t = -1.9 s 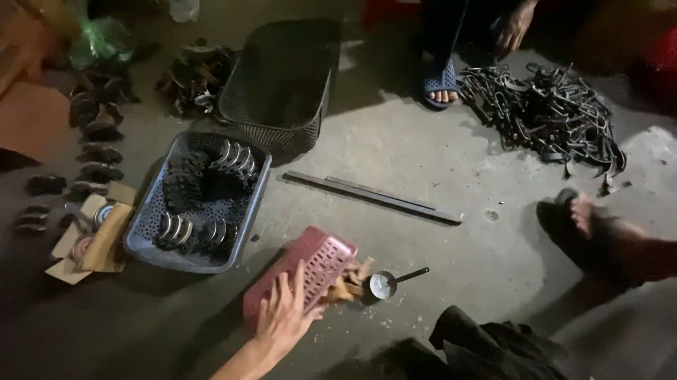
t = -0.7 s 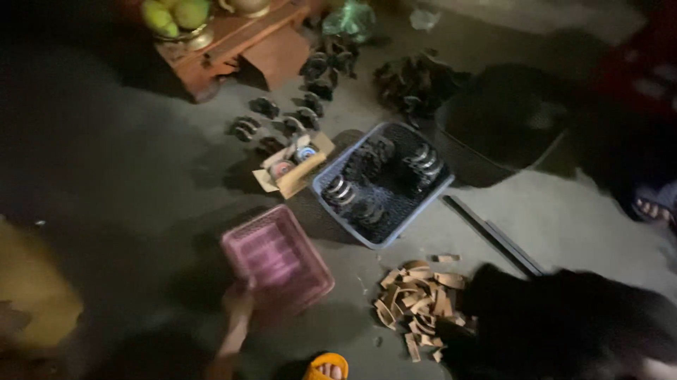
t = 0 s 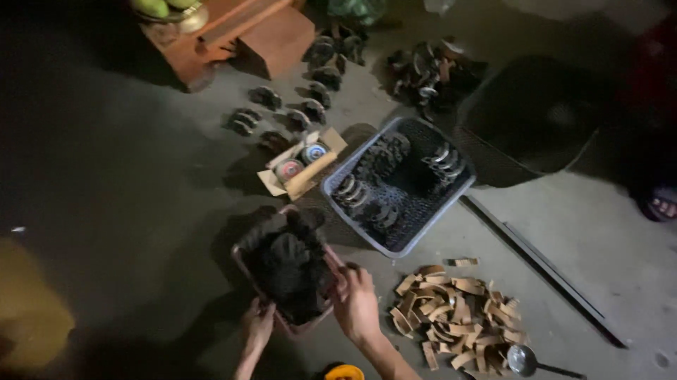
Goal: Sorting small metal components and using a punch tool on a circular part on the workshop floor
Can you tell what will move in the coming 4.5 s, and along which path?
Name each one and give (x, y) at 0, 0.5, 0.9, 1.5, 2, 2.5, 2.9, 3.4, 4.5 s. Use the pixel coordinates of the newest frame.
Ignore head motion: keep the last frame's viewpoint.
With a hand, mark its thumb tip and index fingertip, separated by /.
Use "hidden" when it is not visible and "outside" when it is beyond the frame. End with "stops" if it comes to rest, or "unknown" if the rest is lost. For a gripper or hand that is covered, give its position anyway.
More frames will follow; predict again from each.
pink plastic basket: (291, 273) (267, 256) (272, 257) (280, 245) (290, 228) stops
black cloth: (288, 266) (270, 249) (272, 253) (276, 243) (287, 233) stops
long metal bar: (544, 271) (544, 271) (544, 271) (544, 271) (544, 271) (544, 271) (533, 262) (530, 273) (597, 258)
left hand: (272, 306)/(262, 300) (259, 281)/(245, 284) (287, 233)/(281, 218) (319, 269)/(317, 251) (402, 331)/(398, 297) (462, 280)/(471, 264) (483, 227)/(492, 218) (467, 225)/(477, 218) (542, 206)/(543, 206)
right hand: (333, 296)/(336, 262) (360, 305)/(359, 294) (362, 322)/(362, 312) (382, 318)/(383, 315) outside outside (672, 352)/(666, 345) (622, 356)/(627, 345) outside

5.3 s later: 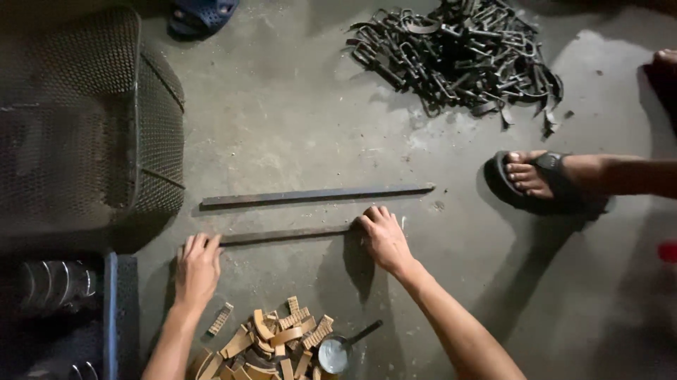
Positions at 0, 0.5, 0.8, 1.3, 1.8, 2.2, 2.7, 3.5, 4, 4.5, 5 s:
short metal bar: (288, 234) (334, 262) (339, 260) (343, 264) (343, 264) (345, 260) stops
pile of tan curved pieces: (270, 346) (270, 346) (270, 346) (270, 346) (270, 346) (270, 346) (274, 361) outside outside stops
left hand: (223, 251)/(221, 240) (276, 267)/(277, 260) (270, 256)/(267, 244) (239, 196)/(238, 192) (247, 213)/(250, 201) (283, 266)/(288, 258) (242, 357)/(217, 326) outside/(339, 372) outside (255, 372)/(233, 339) (305, 366)/(303, 344)
right hand: (364, 237)/(360, 222) (414, 264)/(413, 253) (419, 237)/(418, 224) (422, 186)/(419, 180) (423, 200)/(422, 181) (415, 258)/(411, 246) (363, 351)/(347, 312) (361, 333)/(365, 293) (368, 367)/(370, 325) (348, 362)/(351, 317) (360, 375)/(345, 334)

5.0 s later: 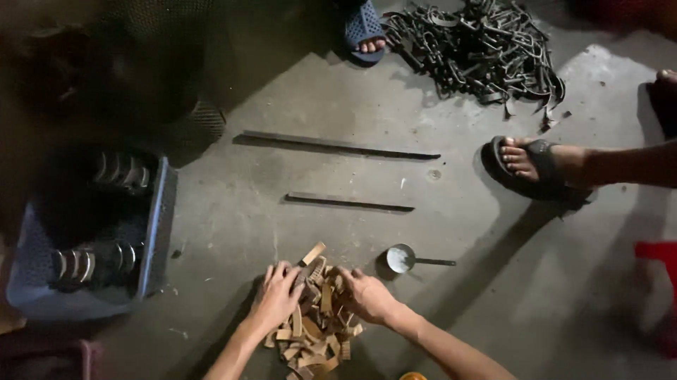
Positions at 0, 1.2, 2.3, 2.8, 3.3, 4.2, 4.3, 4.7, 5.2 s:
pile of tan curved pieces: (315, 319) (312, 327) (278, 281) (276, 278) (272, 276) (274, 286) (275, 283) (260, 281) (266, 280)
left hand: (300, 288)/(301, 272) (297, 305)/(286, 279) outside/(330, 376) (257, 311)/(257, 295) (279, 304)/(276, 288) (254, 260)/(259, 254) (255, 273)/(256, 267) (225, 277)/(228, 274) (251, 279)/(256, 265)
right hand: (344, 300)/(338, 266) (327, 289)/(323, 257) outside/(337, 373) (328, 271)/(330, 247) (292, 284)/(276, 256) (308, 267)/(312, 253) (305, 261)/(307, 247) (276, 284)/(281, 271) (288, 254)/(288, 243)

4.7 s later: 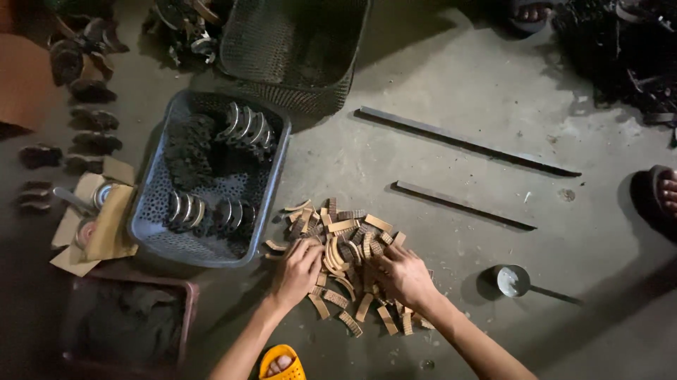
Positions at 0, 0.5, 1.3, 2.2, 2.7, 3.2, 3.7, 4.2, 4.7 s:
handful of brown ribbed curved pieces: hidden hidden (407, 257) (384, 257) (407, 257) (378, 251) (415, 260) (385, 263) (422, 265)
left hand: (321, 254)/(325, 251) (345, 261)/(353, 248) (382, 275)/(387, 275) (381, 255)/(381, 252) (354, 248)/(353, 245) (378, 254)/(383, 249) (323, 292)/(333, 282) (376, 257)/(380, 246) (375, 274)/(376, 272)
right hand: (371, 273)/(377, 261) (383, 243)/(384, 232) (404, 247)/(405, 242) (376, 258)/(378, 242) (393, 259)/(400, 246) (365, 272)/(370, 240) (412, 250)/(408, 249) (377, 277)/(376, 256) (423, 251)/(428, 253)

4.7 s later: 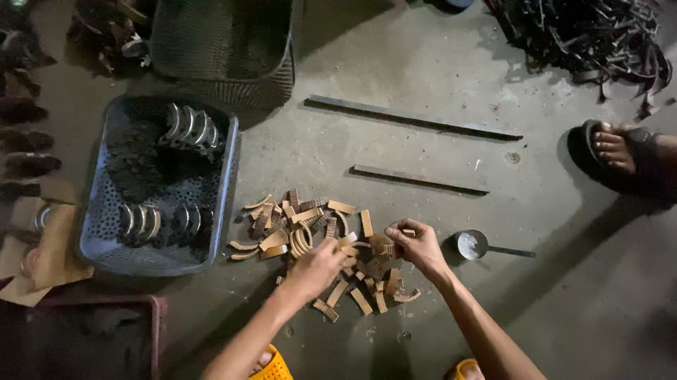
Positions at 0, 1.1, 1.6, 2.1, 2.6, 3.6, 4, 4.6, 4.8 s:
handful of brown ribbed curved pieces: (385, 245) (387, 246) (397, 249) (415, 236) (385, 244) (393, 242) (378, 247) (392, 242) (385, 243)
left hand: (343, 260)/(344, 259) (273, 236)/(278, 227) (306, 224)/(294, 199) (281, 244)/(271, 221) (295, 253)/(295, 242) (348, 223)/(352, 221) (370, 235)/(368, 239) (322, 216)/(356, 218) (360, 229)/(376, 243)
right hand: (385, 231)/(390, 232) (385, 252)/(383, 243) (401, 250)/(405, 247) (412, 241)/(417, 231) (387, 243)/(380, 245) (395, 231)/(391, 233) (382, 245)/(382, 242) (410, 221)/(394, 222) (389, 227)/(386, 223)

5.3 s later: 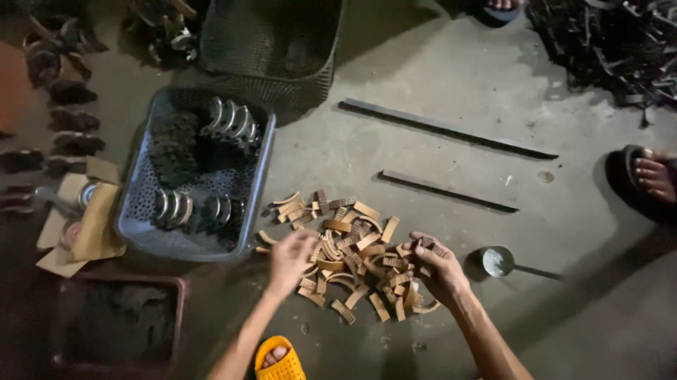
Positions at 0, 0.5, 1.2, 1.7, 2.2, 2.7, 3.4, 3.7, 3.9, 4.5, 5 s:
pile of tan curved pieces: (349, 255) (349, 255) (349, 255) (347, 253) (351, 254) (351, 251) (353, 253) (358, 256) (350, 260) (353, 247) (333, 245)
handful of brown ribbed curved pieces: (423, 253) (425, 253) (423, 258) (422, 258) (423, 258) (398, 258) (454, 228) stops
left hand: (316, 239)/(318, 232) (318, 235)/(316, 233) (333, 248)/(329, 240) (321, 249)/(314, 247) (308, 219)/(311, 216) (386, 254)/(386, 248) (315, 206)/(295, 187) (341, 232)/(335, 216) (295, 250)/(273, 234) (372, 322)/(371, 310) (336, 292)/(355, 275)
right hand: (416, 249)/(413, 235) (418, 246)/(416, 242) (415, 249)/(414, 247) (414, 250)/(415, 248) (418, 248)/(415, 245) (396, 261)/(392, 244) (406, 236)/(404, 214) (382, 239)/(377, 218) (435, 270)/(439, 256) (396, 245)/(400, 222) (367, 215)/(361, 206)

